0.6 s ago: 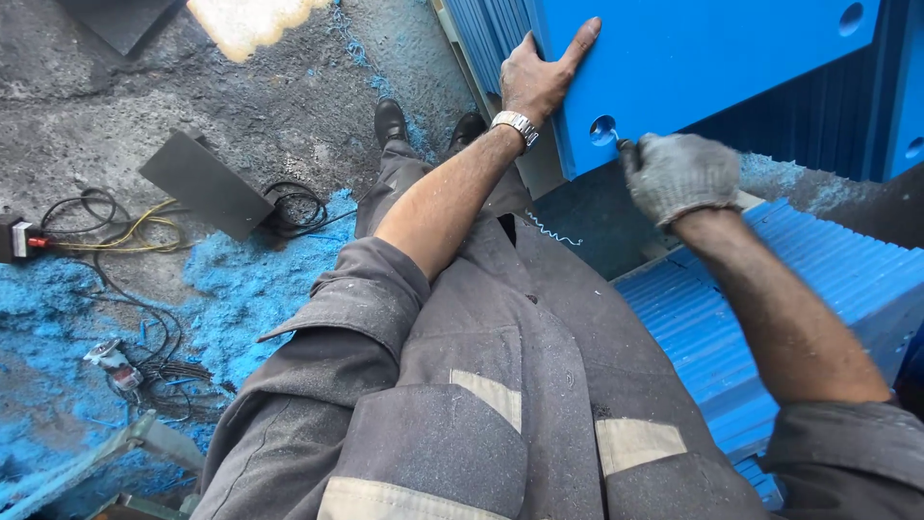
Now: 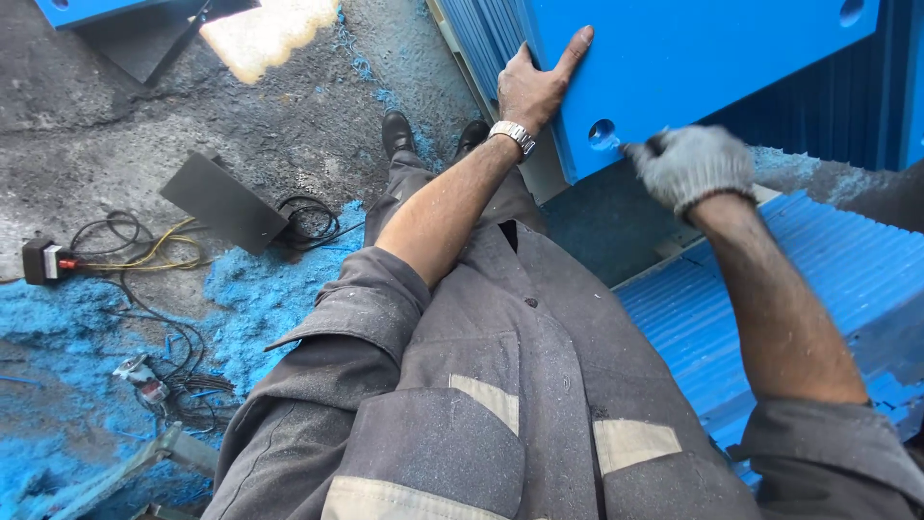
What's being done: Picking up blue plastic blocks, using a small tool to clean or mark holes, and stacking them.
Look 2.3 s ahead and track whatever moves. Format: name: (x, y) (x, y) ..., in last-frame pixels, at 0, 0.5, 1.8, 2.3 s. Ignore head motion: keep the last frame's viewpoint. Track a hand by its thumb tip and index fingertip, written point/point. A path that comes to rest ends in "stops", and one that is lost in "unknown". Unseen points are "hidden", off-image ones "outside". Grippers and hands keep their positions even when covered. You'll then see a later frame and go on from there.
small deburring tool: (642, 147) (662, 155) outside outside
blue plastic plate with corner holes: (686, 51) outside outside outside
left hand: (577, 48)/(548, 50) (582, 35)/(530, 37) outside outside
right hand: (636, 144)/(662, 149) (638, 164)/(655, 150) outside outside

